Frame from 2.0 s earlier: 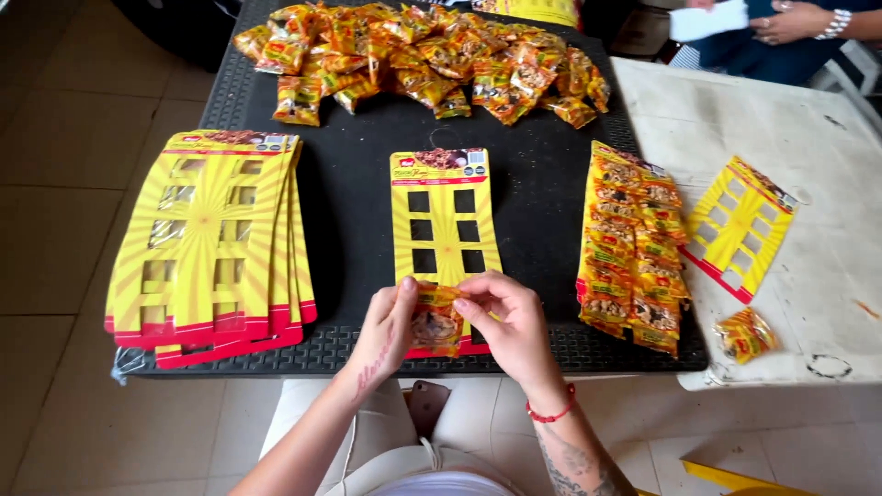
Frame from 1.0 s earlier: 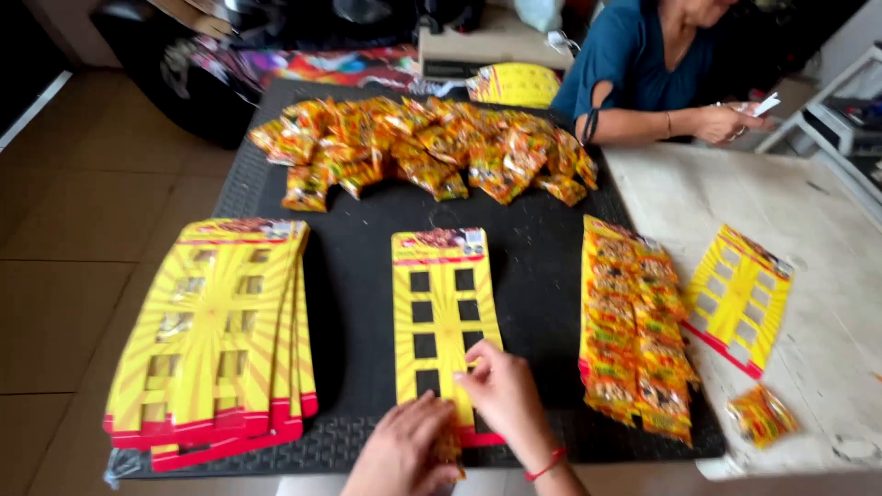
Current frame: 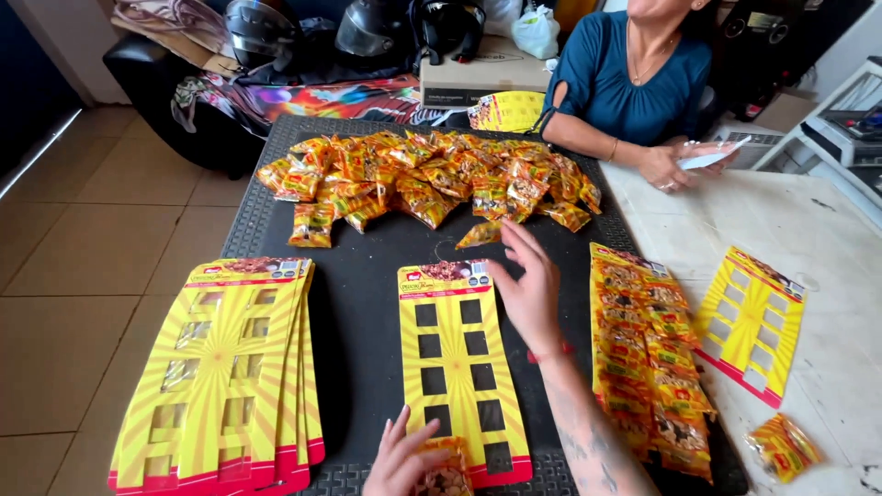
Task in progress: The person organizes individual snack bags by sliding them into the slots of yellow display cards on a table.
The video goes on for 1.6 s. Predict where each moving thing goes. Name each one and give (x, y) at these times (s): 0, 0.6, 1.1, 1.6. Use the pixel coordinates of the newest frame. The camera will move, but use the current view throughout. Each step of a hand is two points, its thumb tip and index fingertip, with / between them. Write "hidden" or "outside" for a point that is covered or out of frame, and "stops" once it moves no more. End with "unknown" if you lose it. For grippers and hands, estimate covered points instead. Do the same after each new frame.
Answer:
orange snack bag: (441, 470) outside stops
orange snack bag: (480, 236) (480, 456) (455, 495) (383, 442)
left hand: (463, 490)/(453, 453) (468, 472)/(459, 435) (441, 494)/(444, 474) (382, 459)/(370, 446)
right hand: (483, 269)/(496, 232) (502, 455)/(514, 431) outside/(478, 468) (529, 429)/(531, 422)

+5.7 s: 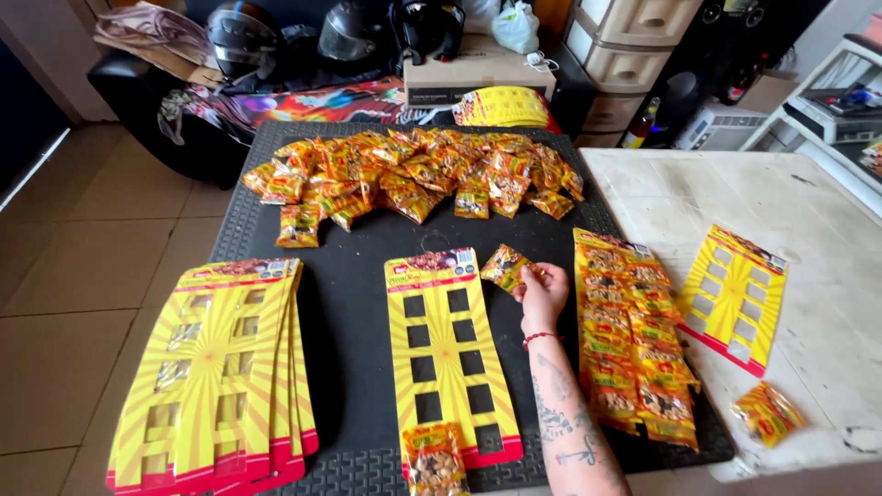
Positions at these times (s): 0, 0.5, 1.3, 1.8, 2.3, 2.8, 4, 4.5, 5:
orange snack bag: (504, 269) (497, 272) (445, 391) (441, 469) (436, 473) (423, 412) (425, 419) stops
orange snack bag: (473, 203) (473, 203) (473, 203) (473, 203) (473, 203) (473, 203) (449, 315) (440, 312) (434, 311)
right hand: (524, 268)/(537, 266) (509, 272)/(518, 268) (471, 417)/(500, 399) (447, 443)/(447, 408) outside/(457, 434) (430, 383)/(435, 377) (472, 281)/(480, 272) (461, 299)/(466, 287) (459, 315)/(449, 301)

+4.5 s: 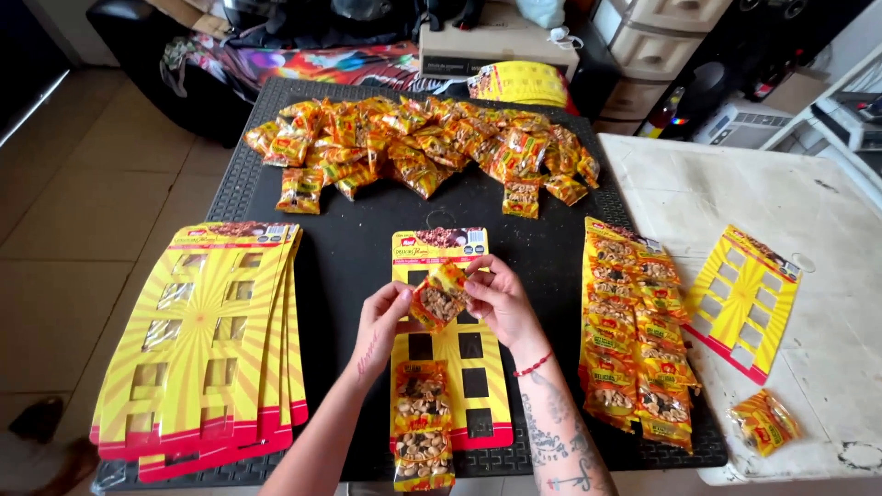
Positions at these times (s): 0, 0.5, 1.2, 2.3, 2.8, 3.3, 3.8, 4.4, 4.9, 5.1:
orange snack bag: (440, 296) (434, 294) (418, 367) stops
orange snack bag: (521, 197) (521, 197) (521, 197) (413, 238) (425, 322) (415, 308) (418, 311) (421, 317) stops
left hand: (419, 294)/(425, 295) (420, 303)/(415, 274) (406, 342)/(407, 322) (400, 288)/(414, 276) (437, 306)/(436, 318) (391, 284)/(388, 279) (381, 287)/(385, 274) (449, 329)/(431, 305) (439, 319)/(430, 301) (440, 319)/(435, 307)
right hand: (462, 285)/(469, 272) (460, 301)/(450, 286) (427, 347)/(431, 326) (432, 285)/(428, 267) (436, 301)/(440, 288) (425, 285)/(429, 277) (429, 287)/(432, 279) (503, 211)/(499, 197) (493, 214)/(503, 205) (503, 198)/(513, 187)

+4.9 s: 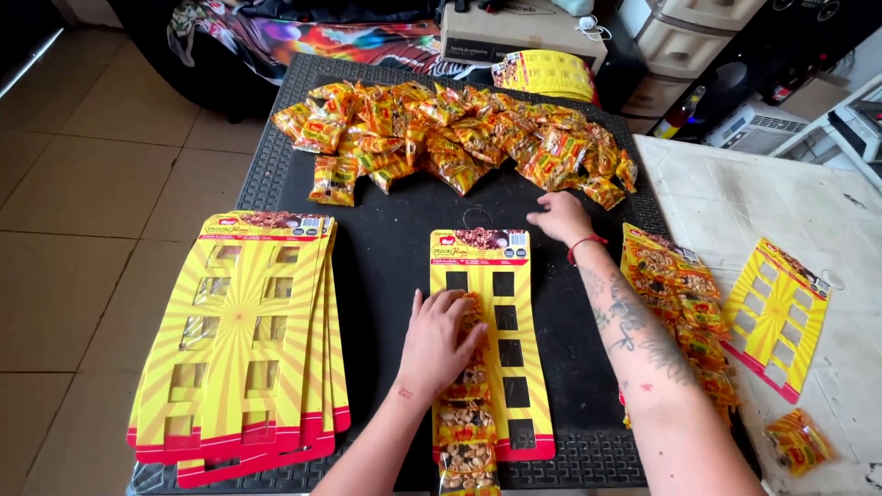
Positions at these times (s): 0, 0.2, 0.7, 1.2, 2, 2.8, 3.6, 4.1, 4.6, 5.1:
orange snack bag: (550, 161) (550, 161) (540, 159) (489, 297) (469, 293) (455, 291) stops
orange snack bag: (601, 192) (601, 192) (601, 192) (601, 192) (605, 192) (543, 483) (516, 454) (524, 474) stops
orange snack bag: (333, 180) (333, 180) (333, 180) (333, 180) (333, 180) (333, 180) (327, 190) (451, 269) (517, 443) outside
left hand: (486, 325)/(474, 304) (488, 325)/(481, 311) (487, 326)/(484, 316) (439, 304)/(431, 266) (492, 321)/(475, 278) (550, 439)/(551, 439) (385, 221)/(367, 180) (446, 250)/(435, 252) (486, 406)/(466, 442) (543, 483)/(535, 472)
right hand: (530, 214)/(539, 204) (542, 197)/(550, 185) (535, 182)/(544, 171) (492, 262)/(503, 235) (583, 213)/(585, 201) (556, 452)/(568, 421) (500, 476)/(502, 431) (562, 474)/(569, 431) (537, 456)/(538, 460) (550, 458)/(555, 456)

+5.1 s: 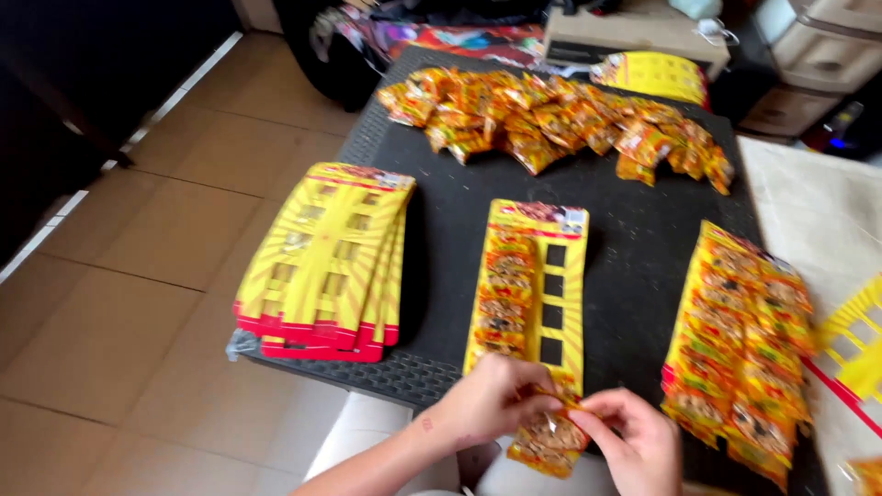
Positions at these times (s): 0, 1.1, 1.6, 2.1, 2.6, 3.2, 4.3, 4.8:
orange snack bag: (550, 435) (548, 360) (550, 370) stops
orange snack bag: hidden hidden (517, 219) (528, 207) (556, 256) (548, 335) stops
orange snack bag: hidden hidden (510, 179) (475, 156) (475, 156) (475, 156) (567, 249) (558, 277)
left hand: (555, 405)/(551, 397) (482, 175)/(463, 160) (506, 234)/(506, 204) (482, 230)/(477, 205) (548, 243)/(533, 243) (546, 303)/(529, 300) (565, 268)/(557, 246) (524, 240)/(511, 231)
right hand: (572, 406)/(579, 406) (519, 372)/(533, 333) (542, 255)/(551, 238) (542, 210)/(545, 201) (564, 259)/(576, 248) (565, 309)/(569, 310) (560, 243)/(559, 246) (552, 261)/(559, 252)

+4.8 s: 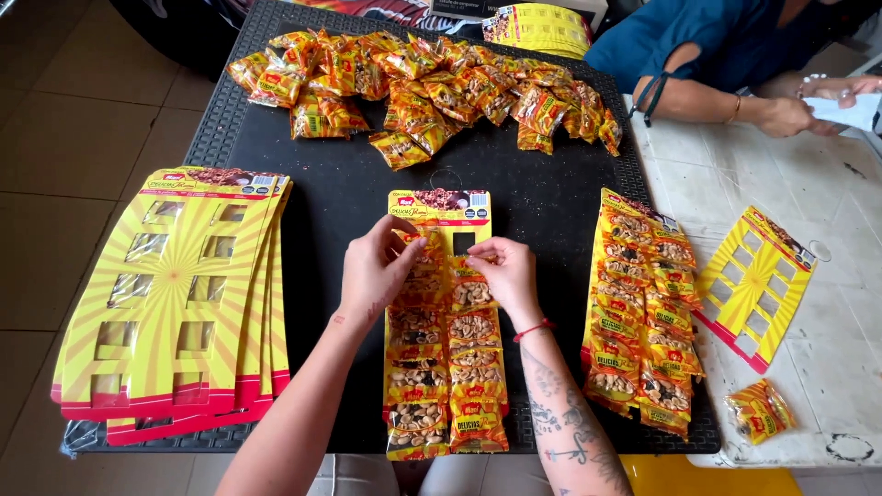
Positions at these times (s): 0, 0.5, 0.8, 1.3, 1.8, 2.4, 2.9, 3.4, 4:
yellow slotted display card: (442, 310) (442, 310) (442, 310) (442, 310) (442, 310) (442, 310) (442, 310) (469, 378) (545, 399)
orange snack bag: (418, 428) (418, 428) (418, 428) (418, 428) (418, 428) (418, 428) (418, 428) outside outside
orange snack bag: (416, 380) (416, 380) (416, 380) (416, 380) (416, 380) (416, 380) (416, 380) (457, 451) outside
orange snack bag: (415, 332) (415, 332) (415, 332) (415, 332) (415, 332) (415, 332) (415, 332) (448, 407) (519, 438)
orange snack bag: (420, 289) (420, 289) (420, 289) (420, 289) (420, 289) hidden hidden hidden (494, 383)
orange snack bag: (423, 251) (423, 251) (423, 251) (423, 251) (423, 251) hidden hidden hidden (472, 332)
orange snack bag: (477, 426) (477, 426) (477, 426) (477, 426) (477, 426) (477, 426) (477, 426) (543, 487) outside
orange snack bag: (475, 375) (475, 375) (475, 375) (475, 375) (475, 375) (475, 375) (475, 375) (525, 429) (635, 462)
orange snack bag: (473, 329) (473, 329) (473, 329) (473, 329) (473, 329) (473, 329) (473, 329) (504, 374) (582, 387)
orange snack bag: (470, 285) (456, 293) (470, 301) (470, 301) (470, 301) (470, 301) (470, 301) (499, 348) (560, 339)
orange snack bag: (320, 117) (320, 117) (332, 136) (450, 251) (477, 266) (463, 254) (470, 263) (481, 303) (525, 296)
left hand: (429, 244)/(414, 234) (363, 170)/(343, 152) (365, 156)/(341, 149) (450, 262)/(437, 230) (412, 238)/(404, 225) (422, 244)/(424, 221) (463, 296)/(447, 240) (473, 367)/(453, 315) (482, 352)/(504, 353)
right hand: (463, 257)/(468, 246) (449, 268)/(456, 261) (468, 247)/(478, 237) (453, 255)/(459, 242) (492, 226)/(493, 226) (425, 279)/(444, 245) outside/(491, 472) (513, 473)/(522, 443) outside/(658, 476)

